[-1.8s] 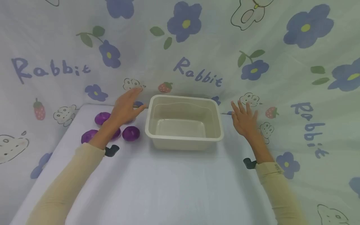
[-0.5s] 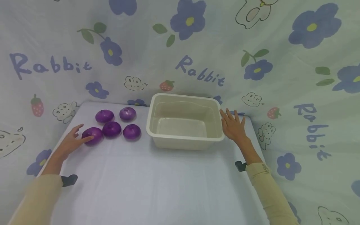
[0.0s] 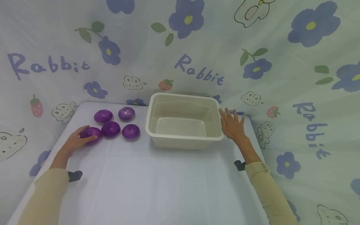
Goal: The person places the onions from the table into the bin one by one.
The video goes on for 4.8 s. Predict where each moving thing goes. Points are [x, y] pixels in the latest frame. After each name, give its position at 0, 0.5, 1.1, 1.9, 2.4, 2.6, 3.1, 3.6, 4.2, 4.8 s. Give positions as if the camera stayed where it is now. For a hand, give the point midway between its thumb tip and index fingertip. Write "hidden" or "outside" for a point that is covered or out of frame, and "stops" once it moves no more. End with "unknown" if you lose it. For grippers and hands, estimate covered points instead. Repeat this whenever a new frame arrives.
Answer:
purple onion: [91, 136] [87, 126] [109, 100] [154, 90] [176, 97] [183, 101] [193, 109] [198, 114] [199, 119] [200, 122]
left hand: [83, 131] [78, 122] [100, 97] [146, 86] [169, 95] [176, 98] [187, 106] [192, 111] [194, 116] [195, 120]

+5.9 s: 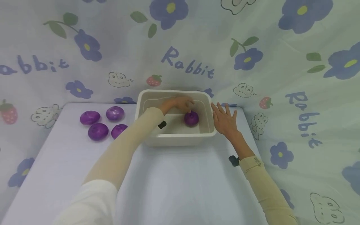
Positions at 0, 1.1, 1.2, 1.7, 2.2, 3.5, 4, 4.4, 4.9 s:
purple onion: [98, 131] [98, 131] [98, 131] [98, 131] [98, 130] [91, 113] [111, 94] [133, 89] [159, 90]
left hand: [186, 107] [124, 95] [113, 99] [86, 125] [88, 127] [83, 109] [104, 90] [127, 85] [154, 87]

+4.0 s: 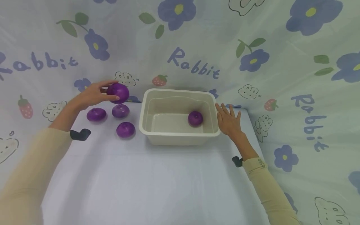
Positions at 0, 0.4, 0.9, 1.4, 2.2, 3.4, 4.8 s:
purple onion: [118, 93] [140, 88] [165, 89] [182, 97] [194, 117] [197, 129] [197, 131]
left hand: [111, 89] [134, 85] [160, 87] [178, 94] [189, 114] [192, 128] [186, 106]

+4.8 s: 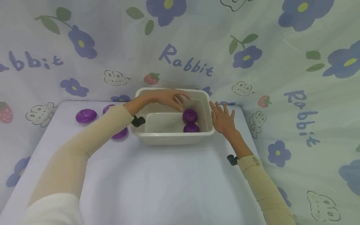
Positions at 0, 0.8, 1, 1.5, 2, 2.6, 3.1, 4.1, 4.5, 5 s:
purple onion: [119, 133] [119, 133] [119, 133] [119, 133] [119, 131] [112, 122] [111, 99] [160, 84] [173, 95] [178, 107]
left hand: [179, 105] [106, 110] [97, 122] [103, 130] [111, 127] [105, 119] [104, 95] [154, 81] [167, 92] [173, 105]

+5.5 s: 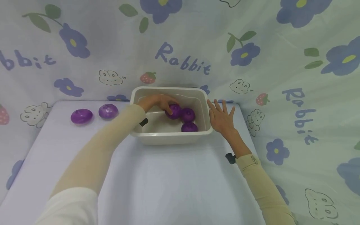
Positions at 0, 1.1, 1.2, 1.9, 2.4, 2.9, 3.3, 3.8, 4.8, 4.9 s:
purple onion: [82, 116] [82, 116] [82, 116] [82, 116] [82, 116] [82, 116] [82, 116] [80, 117] [74, 106] [75, 104]
left hand: [169, 109] [167, 112] [167, 112] [163, 96] [123, 84] [75, 103] [64, 112] [68, 112] [65, 102] [67, 99]

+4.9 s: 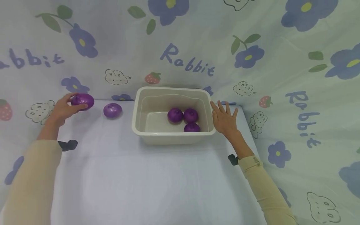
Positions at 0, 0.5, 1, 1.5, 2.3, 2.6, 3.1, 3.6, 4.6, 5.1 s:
purple onion: [83, 102] [99, 92] [121, 88] [148, 90] [177, 102] [180, 106] [181, 114] [181, 121] [179, 127] [178, 129]
left hand: [74, 98] [91, 88] [114, 86] [141, 88] [170, 101] [174, 106] [174, 114] [174, 120] [173, 127] [173, 127]

